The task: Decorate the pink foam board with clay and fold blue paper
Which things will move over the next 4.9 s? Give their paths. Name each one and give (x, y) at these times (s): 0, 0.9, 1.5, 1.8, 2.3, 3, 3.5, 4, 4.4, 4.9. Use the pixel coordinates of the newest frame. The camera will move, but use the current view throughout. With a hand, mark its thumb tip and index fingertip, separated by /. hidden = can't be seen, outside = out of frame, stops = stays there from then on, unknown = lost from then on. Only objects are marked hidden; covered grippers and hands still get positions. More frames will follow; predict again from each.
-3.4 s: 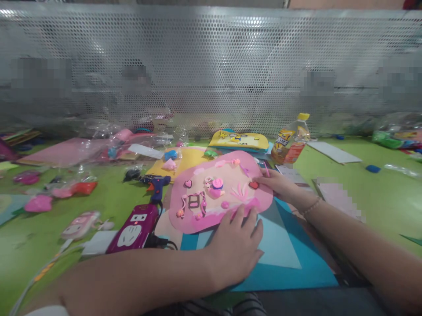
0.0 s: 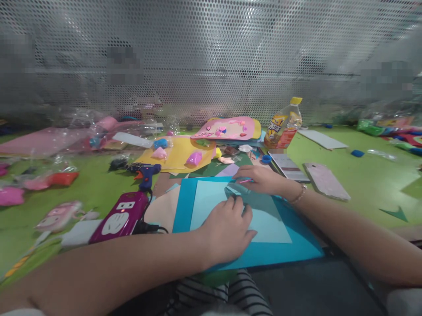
small folded light blue paper: (235, 190) (235, 185) (229, 183) (218, 181) (214, 187) (221, 187) (222, 187) stops
thin pink sculpting tool: (245, 181) (246, 171) (242, 173) (242, 171) (243, 168) (240, 168) (241, 171) (239, 177) stops
left hand: (257, 232)/(248, 208) (254, 227)/(245, 194) (253, 223)/(243, 191) (255, 224)/(239, 194) (254, 224)/(242, 197) (255, 225)/(249, 200) (256, 225)/(250, 200) (255, 225)/(243, 198) (257, 226)/(244, 197) (256, 225)/(244, 194)
right hand: (239, 182)/(233, 182) (242, 172)/(240, 175) (243, 175)/(232, 171) (242, 172)/(233, 173) (241, 161)/(245, 164) (239, 162)/(242, 166) (240, 160)/(244, 167) (237, 168)/(239, 174) (235, 172)/(237, 179) (235, 176)/(236, 185)

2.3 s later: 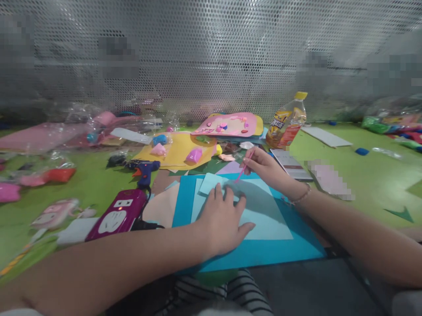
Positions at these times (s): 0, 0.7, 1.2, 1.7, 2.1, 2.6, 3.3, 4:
small folded light blue paper: (214, 185) (221, 185) (222, 186) stops
thin pink sculpting tool: (245, 166) (241, 166) (242, 169) (240, 174) (240, 174) (239, 175) (240, 181) (243, 183)
left hand: (255, 223)/(243, 195) (256, 224)/(250, 199) (256, 224)/(251, 198) (256, 224)/(243, 196) stops
right hand: (243, 158)/(247, 162) (240, 159)/(243, 164) (241, 158)/(245, 165) (238, 165)/(240, 172) (236, 170)/(238, 177) (236, 174)/(237, 183) (241, 181)/(234, 185) (238, 183)/(236, 186)

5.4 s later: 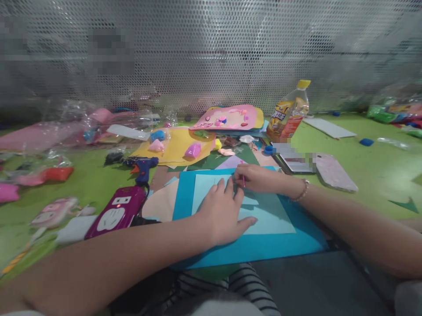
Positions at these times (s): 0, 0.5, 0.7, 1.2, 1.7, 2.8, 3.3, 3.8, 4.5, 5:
small folded light blue paper: (241, 193) (243, 194) (242, 194) (226, 179) (230, 174) (231, 180) (235, 178) (230, 182) (238, 167) (247, 182)
thin pink sculpting tool: (243, 180) (244, 180) (244, 179) (242, 169) (246, 169) (251, 172) (250, 174) (249, 179) (254, 167) hidden
left hand: (257, 219)/(240, 188) (257, 219)/(240, 190) (257, 218)/(239, 189) (257, 218)/(240, 189) (257, 218)/(243, 186) (258, 223)/(259, 211) (257, 221)/(256, 201) (256, 221)/(255, 200) (239, 179)/(224, 164) (242, 179)/(238, 188)
right hand: (238, 182)/(239, 184) (239, 182)/(239, 184) (241, 181)/(239, 183) (240, 168)/(230, 168) (240, 169)/(229, 169) (236, 174)/(230, 175) (244, 170)/(231, 173) (236, 180)/(228, 182) (235, 170)/(244, 173) (240, 173)/(246, 182)

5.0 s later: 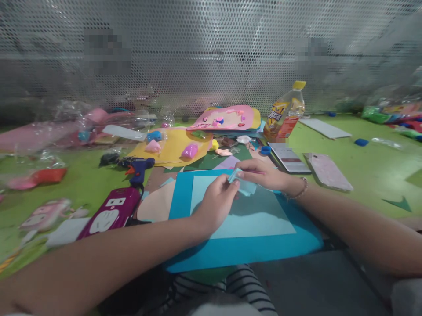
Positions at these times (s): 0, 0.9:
left hand: (238, 179)/(235, 188) (236, 177)/(238, 198)

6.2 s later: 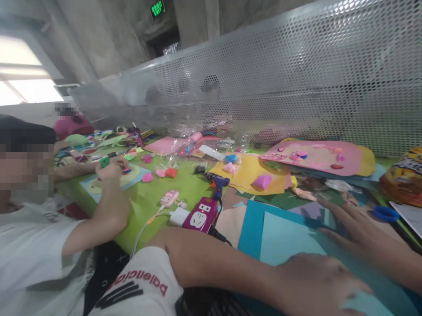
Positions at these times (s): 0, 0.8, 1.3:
left hand: outside/(375, 297) outside/(385, 314) outside/(386, 313)
right hand: (324, 229)/(318, 202) (326, 220)/(315, 205) (350, 200)/(343, 184)

